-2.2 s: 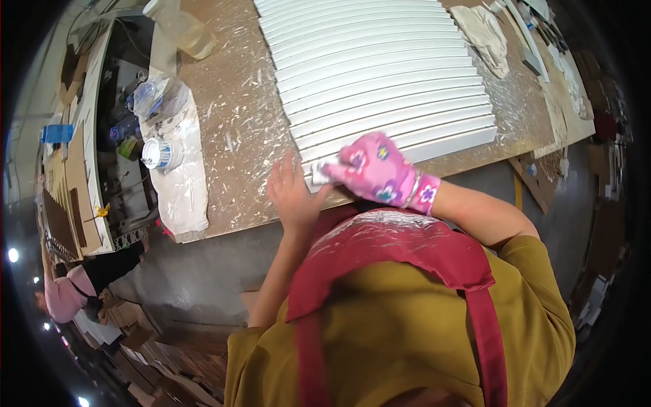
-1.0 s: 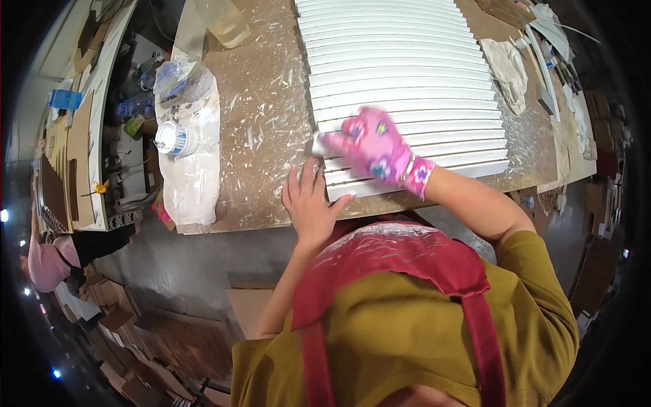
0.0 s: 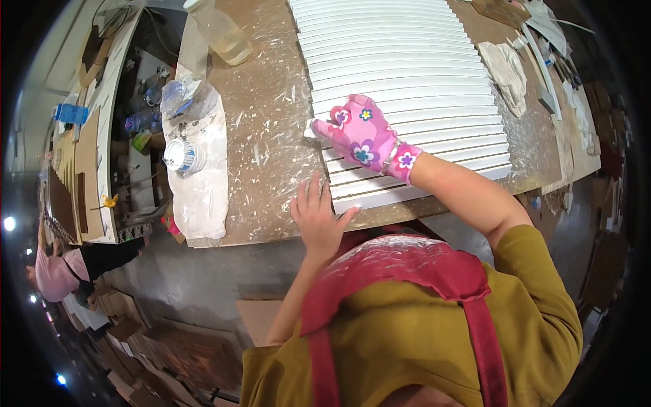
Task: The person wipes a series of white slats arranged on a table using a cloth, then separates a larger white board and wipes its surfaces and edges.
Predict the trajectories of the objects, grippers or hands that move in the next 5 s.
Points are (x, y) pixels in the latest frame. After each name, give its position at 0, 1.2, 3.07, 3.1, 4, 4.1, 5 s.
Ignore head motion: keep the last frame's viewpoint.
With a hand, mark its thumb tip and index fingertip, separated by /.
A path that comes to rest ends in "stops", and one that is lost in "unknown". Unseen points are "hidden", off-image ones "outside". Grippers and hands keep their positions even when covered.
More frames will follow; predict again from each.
small white sanding sponge: (312, 129) (325, 118) (464, 84) (465, 85) (287, 54) (297, 45) (484, 47)
left hand: (355, 209)/(325, 185) (279, 101)/(263, 81) (269, 57)/(259, 46) (269, 58)/(259, 47) (278, 58)/(267, 48) (276, 59)/(267, 48) (278, 41)/(269, 31)
right hand: (331, 136)/(321, 123) (349, 117)/(348, 109) (483, 96)/(482, 77) (476, 100)/(473, 79) (310, 55)/(300, 47) (315, 48)/(313, 45) (488, 58)/(491, 45)

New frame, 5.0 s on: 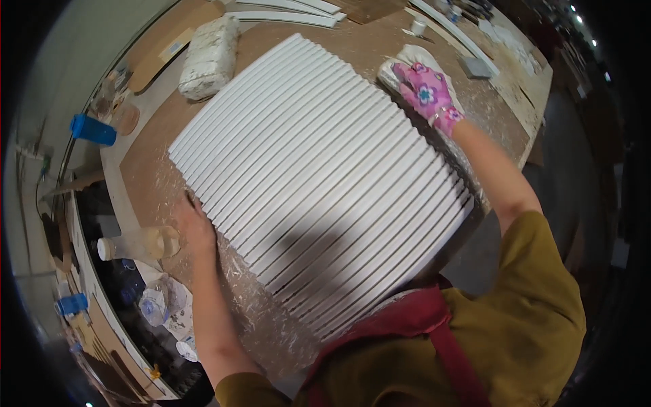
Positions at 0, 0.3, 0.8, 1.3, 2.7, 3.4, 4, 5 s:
small white sanding sponge: (389, 74) (318, 122) (205, 201) (330, 67) (195, 185) (265, 86) (172, 159) (220, 94)
left hand: (195, 199)/(182, 191) (200, 199)/(187, 188) (200, 204)/(181, 190) (193, 208)/(180, 192) (198, 209)/(184, 192) (202, 206)/(185, 191) (201, 209)/(185, 191) (196, 212)/(183, 197)
right hand: (399, 86)/(395, 66) (338, 121)/(320, 115) (219, 192)/(207, 192) (339, 78)/(335, 69) (205, 183)/(209, 176) (281, 92)/(271, 84) (181, 150)/(179, 148) (226, 95)/(234, 96)

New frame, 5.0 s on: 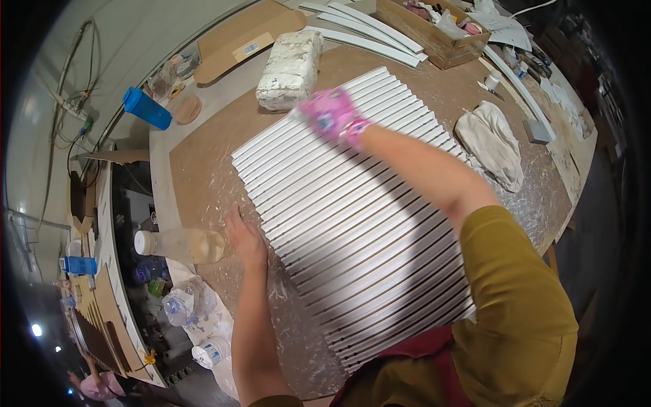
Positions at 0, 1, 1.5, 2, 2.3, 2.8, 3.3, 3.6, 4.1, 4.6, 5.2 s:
small white sanding sponge: (298, 110) (393, 69) (402, 74) (341, 89) (250, 176) (362, 123) (429, 92) (261, 227) (255, 196) (441, 116) (312, 223)
left hand: (247, 224)/(236, 205) (243, 222)/(238, 205) (244, 221)/(239, 206) (248, 221)/(240, 205) (245, 223)/(238, 207) (240, 224)/(235, 208) (244, 221)/(238, 206) (246, 221)/(239, 205) (246, 220)/(240, 204) (242, 220)/(236, 205) (274, 310)/(265, 296)
right hand: (305, 113)/(311, 116) (411, 76)/(404, 68) (417, 84)/(412, 74) (350, 101)/(352, 102) (262, 173)/(269, 169) (372, 119)/(378, 126) (437, 106)/(433, 93) (283, 217)/(274, 210) (277, 191)/(274, 182) (451, 126)/(446, 115) (332, 222)/(333, 218)

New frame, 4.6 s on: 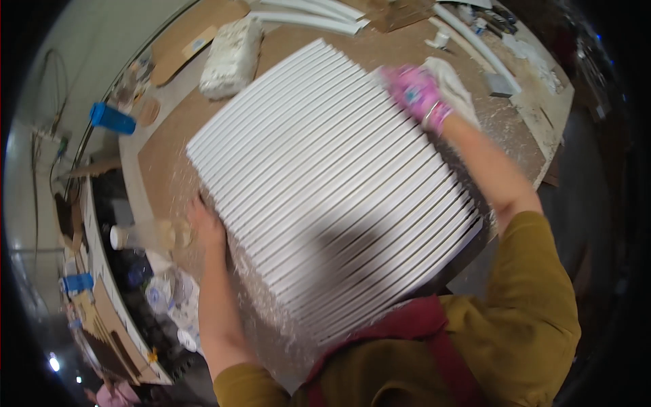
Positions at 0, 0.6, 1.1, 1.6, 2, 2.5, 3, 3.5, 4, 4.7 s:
small white sanding sponge: (378, 77) (253, 203) (247, 252) (398, 120) (250, 290) (294, 255) (402, 168) (271, 290) (204, 321) (222, 319)
cream wiping cloth: (452, 88) (452, 88) (452, 88) (452, 88) (452, 88) (452, 88) (452, 88) (452, 88) (452, 88) (432, 78)
left hand: (205, 206)/(197, 193) (241, 286)/(232, 274) (321, 344)/(290, 324) (332, 335)/(301, 317) (330, 332)/(298, 316) (327, 333)/(292, 316) (331, 331)/(294, 315) (335, 328)/(305, 313) (338, 328)/(311, 311) (328, 331)/(292, 319)
right hand: (390, 85)/(385, 75) (273, 194)/(276, 191) (270, 227)/(270, 222) (415, 126)/(404, 106) (264, 273)/(265, 258) (303, 238)/(316, 236) (420, 169)/(409, 157) (295, 271)/(291, 263) (218, 314)/(219, 305) (442, 91)/(441, 77)

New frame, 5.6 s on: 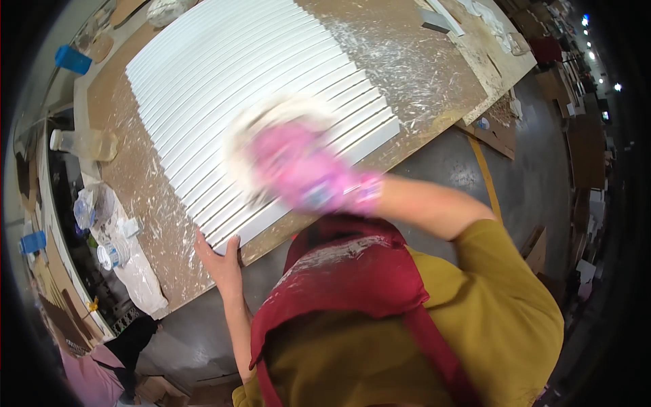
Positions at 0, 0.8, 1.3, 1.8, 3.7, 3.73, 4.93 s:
cream wiping cloth: (267, 130) (411, 43) (428, 54) (392, 85) (269, 139) (264, 148) (168, 229)
row of white slats: (249, 102) (272, 103) (264, 101) (242, 117) stops
left hand: (232, 241)/(198, 232) (229, 247)/(199, 237) (236, 252)/(208, 246) (244, 242)/(203, 241) (260, 127)/(232, 105) (245, 126)/(224, 107) (183, 235)/(179, 234)
right hand: (288, 173)/(277, 163) (436, 51)/(432, 43) (450, 53)/(438, 49) (412, 87)/(398, 88) (340, 132)/(305, 79) (348, 129)/(306, 71) (335, 175)/(305, 132)

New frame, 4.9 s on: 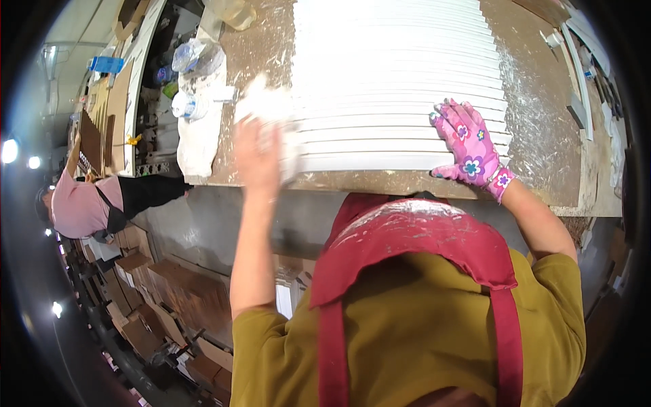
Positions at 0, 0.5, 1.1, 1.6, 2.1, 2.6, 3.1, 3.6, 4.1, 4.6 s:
cream wiping cloth: (267, 114) (286, 94) (338, 70) (265, 77) (345, 62) (268, 51) (251, 58) (287, 56) (308, 44) (277, 35)
row of white slats: (397, 76) (397, 76) (397, 76) (397, 76) (397, 76) (379, 62) (378, 64) (394, 58) (388, 64) (388, 64)
left hand: (276, 128)/(272, 125) (315, 110)/(313, 93) (416, 96)/(411, 59) (273, 89)/(263, 80) (407, 86)/(404, 66) (277, 52)/(268, 43) (233, 66)/(224, 65) (271, 43)/(266, 44) (320, 60)/(311, 44) (282, 48)/(272, 37)
right hand: (435, 172)/(436, 121) (437, 175)/(437, 121) (439, 165)/(442, 107) (443, 163)/(445, 108) (442, 163)/(445, 108) (443, 156)/(443, 105) (493, 118)/(506, 95) (489, 113)/(509, 87) (424, 79)/(432, 49) (422, 78)/(430, 46)

